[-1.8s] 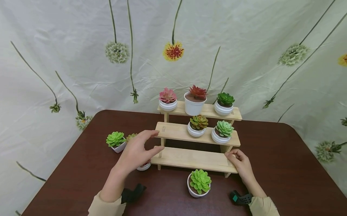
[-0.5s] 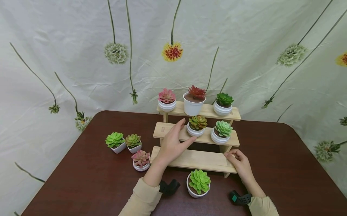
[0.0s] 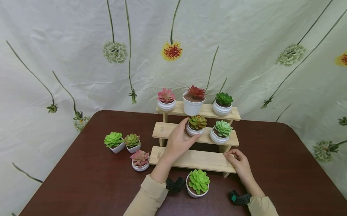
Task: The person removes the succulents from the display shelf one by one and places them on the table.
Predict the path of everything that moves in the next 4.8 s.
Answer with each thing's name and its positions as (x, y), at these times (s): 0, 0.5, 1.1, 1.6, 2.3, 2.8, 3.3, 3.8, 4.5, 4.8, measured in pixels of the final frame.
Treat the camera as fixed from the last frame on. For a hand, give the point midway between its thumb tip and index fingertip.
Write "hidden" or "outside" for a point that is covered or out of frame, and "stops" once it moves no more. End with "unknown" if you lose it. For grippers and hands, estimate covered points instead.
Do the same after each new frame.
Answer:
olive-orange succulent in ribbed white pot: (196, 125) (196, 126) (196, 128) (192, 130) (179, 137) (164, 141) (145, 145) (132, 147) (122, 149) (120, 151)
left hand: (188, 125) (188, 127) (187, 128) (184, 132) (171, 137) (155, 143) (138, 146) (125, 148) (116, 151) (115, 151)

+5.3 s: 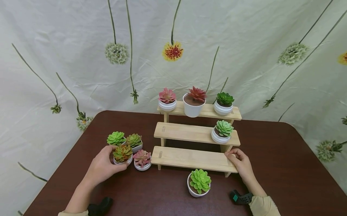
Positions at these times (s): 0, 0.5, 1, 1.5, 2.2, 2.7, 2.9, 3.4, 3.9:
left hand: (117, 155) (119, 155) (121, 150) (130, 139) (152, 134) (165, 131) (169, 131) (177, 132) (191, 131)

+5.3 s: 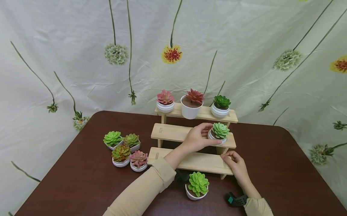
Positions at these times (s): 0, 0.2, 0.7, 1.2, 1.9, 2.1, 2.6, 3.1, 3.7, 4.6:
pale mint succulent in ribbed white pot: (219, 134) (218, 134) (209, 136) (197, 141) (181, 146) (178, 147) (157, 141) (140, 141) (121, 141) (105, 147)
left hand: (210, 133) (209, 134) (201, 136) (189, 142) (174, 147) (170, 147) (150, 142) (134, 140) (117, 139) (100, 145)

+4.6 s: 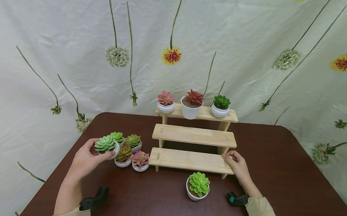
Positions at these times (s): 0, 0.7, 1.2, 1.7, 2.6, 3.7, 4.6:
pale mint succulent in ribbed white pot: (107, 147) (101, 152) (105, 156) stops
left hand: (102, 145) (95, 150) (100, 154) (103, 151) (142, 127) (156, 106) (161, 103)

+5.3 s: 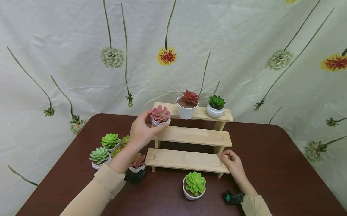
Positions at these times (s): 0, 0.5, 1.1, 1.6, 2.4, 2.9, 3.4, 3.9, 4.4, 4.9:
pink succulent in ribbed white pot: (160, 116) (153, 130) (141, 153) (129, 164) (121, 174) (120, 177) (119, 176) (119, 175) (122, 178) (122, 178)
left hand: (155, 118) (149, 130) (138, 152) (125, 163) (119, 172) (119, 173) (117, 172) (115, 169) (121, 162) (137, 139)

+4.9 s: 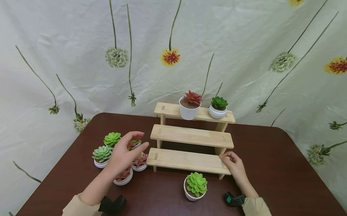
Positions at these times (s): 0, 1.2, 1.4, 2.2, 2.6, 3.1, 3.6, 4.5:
red succulent in tall white pot: (190, 106) (190, 106) (190, 106) (191, 106) (190, 107) (185, 109) (178, 117) (150, 134)
left hand: (139, 138) (163, 106) (169, 104) (182, 106) (183, 108) (177, 111) (170, 120) (143, 137)

